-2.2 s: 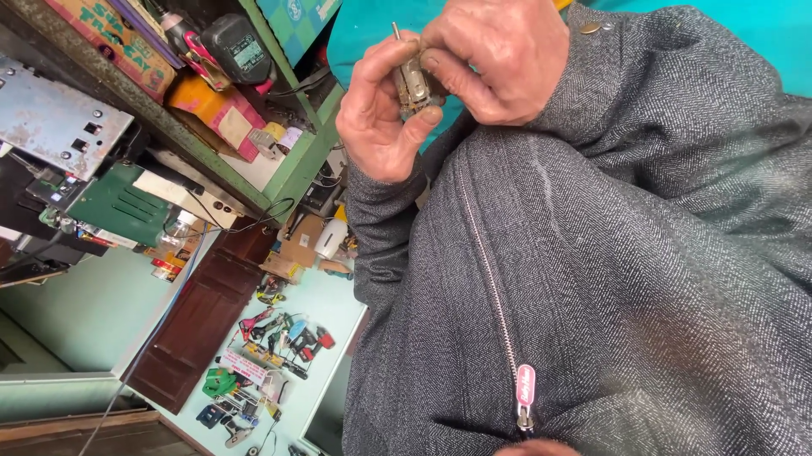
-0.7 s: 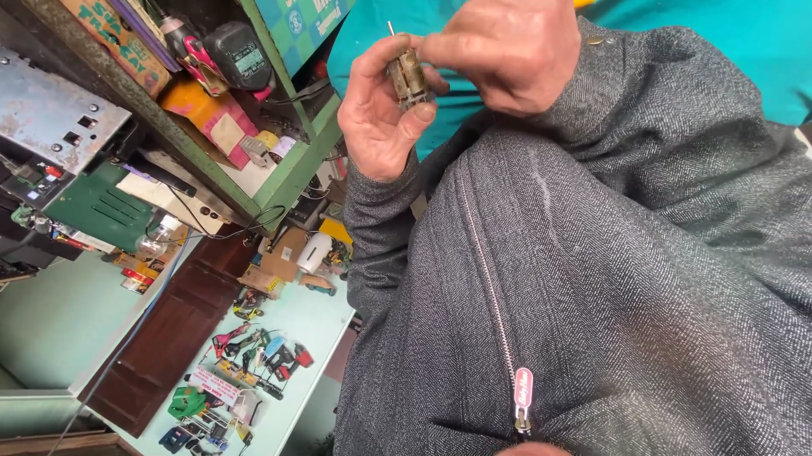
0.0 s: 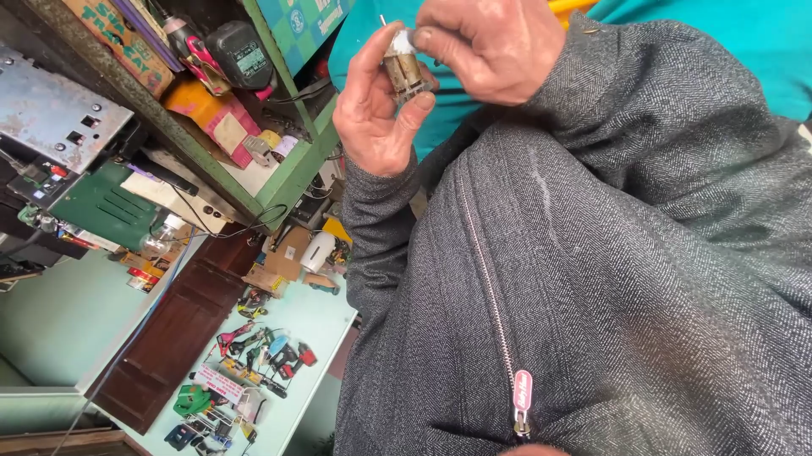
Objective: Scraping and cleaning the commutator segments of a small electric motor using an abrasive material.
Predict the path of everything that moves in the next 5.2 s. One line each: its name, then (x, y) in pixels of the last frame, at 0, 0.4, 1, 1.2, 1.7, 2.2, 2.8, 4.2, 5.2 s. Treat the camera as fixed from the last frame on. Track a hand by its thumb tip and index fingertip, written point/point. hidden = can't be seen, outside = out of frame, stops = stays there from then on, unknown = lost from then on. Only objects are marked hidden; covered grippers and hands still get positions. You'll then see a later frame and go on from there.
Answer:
small metal motor rotor: (403, 72) (406, 74) (406, 78) (408, 80) (412, 78) (412, 84) (415, 82) (396, 74) (396, 96)
yellow-handled utility knife: (405, 42) (406, 48) (404, 56) (405, 56) (407, 50) (408, 67) (405, 57) (408, 93) (404, 109)
left hand: (433, 91)/(391, 30) (429, 91)/(392, 34) (427, 94)/(397, 40) (426, 97)/(397, 43) (435, 96)/(401, 37) (433, 100)/(408, 48) (434, 101)/(405, 36) (419, 111)/(394, 42) (425, 129)/(407, 77)
right hand: (418, 31)/(434, 47) (421, 40)/(439, 51) (420, 45)/(442, 58) (421, 49)/(441, 60) (423, 38)/(443, 54) (421, 62)/(443, 68) (419, 45)/(446, 63) (455, 92)/(430, 70) (434, 105)/(426, 95)

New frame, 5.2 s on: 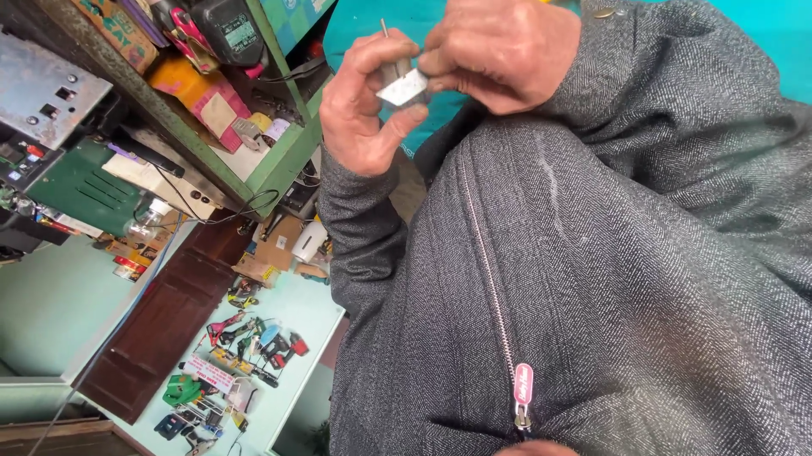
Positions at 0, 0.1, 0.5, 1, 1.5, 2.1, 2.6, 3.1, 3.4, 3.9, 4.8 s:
left hand: (427, 109)/(408, 53) (424, 111)/(407, 54) (422, 114)/(403, 51) (422, 111)/(400, 49) (412, 109)/(393, 48) (414, 109)/(391, 51) (413, 105)/(391, 46) (400, 106)/(387, 44) (422, 101)/(396, 33) (417, 109)/(398, 48) (424, 106)/(400, 47)

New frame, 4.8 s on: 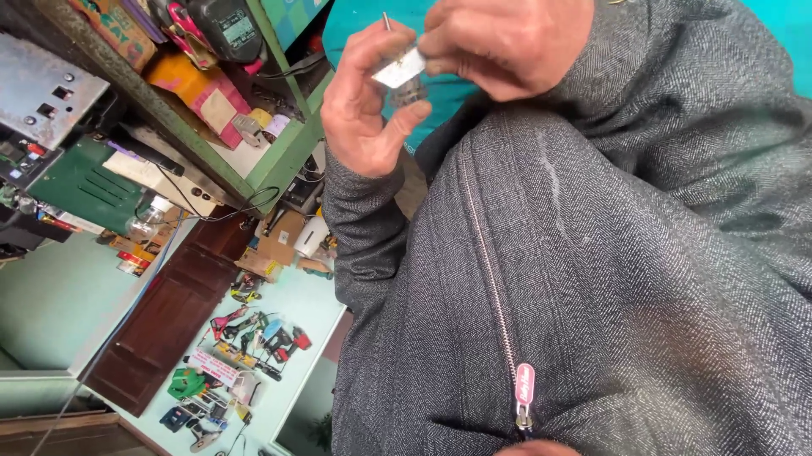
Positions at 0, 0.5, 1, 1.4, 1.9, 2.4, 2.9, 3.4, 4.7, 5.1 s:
yellow-handled utility knife: (401, 68) (400, 67) (400, 65) (401, 92) (410, 48) (409, 33) (415, 28) hidden hidden hidden
left hand: (427, 102)/(403, 42) (420, 109)/(400, 48) (422, 107)/(402, 48) (424, 99)/(395, 37) (430, 100)/(385, 22) (433, 93)/(384, 28) (443, 88)/(394, 27) (444, 90)/(403, 31) stops
right hand: (439, 72)/(427, 61) (437, 72)/(424, 56) (436, 66)/(425, 50) (436, 82)/(425, 68) (448, 39)/(439, 28) (431, 38)/(415, 24) (421, 34)/(412, 27) (427, 24)/(424, 23) (434, 41)/(420, 36) (433, 41)/(422, 41)

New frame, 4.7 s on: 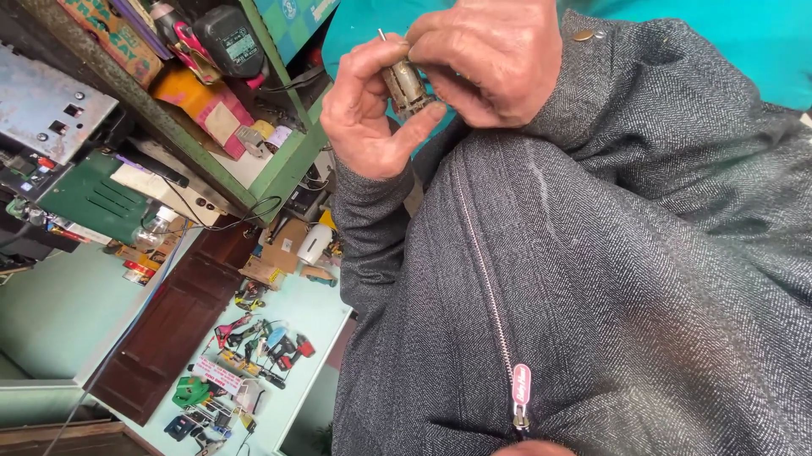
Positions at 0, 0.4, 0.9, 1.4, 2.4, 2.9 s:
left hand: (440, 103)/(399, 51) (439, 104)/(399, 52) (440, 104)/(400, 50) (437, 103)/(399, 50) (431, 113)/(398, 41) (423, 113)/(398, 38)
right hand: (427, 59)/(414, 54) (426, 59)/(416, 59) (427, 54)/(412, 53) (426, 55)/(416, 56) (431, 43)/(414, 40) unknown

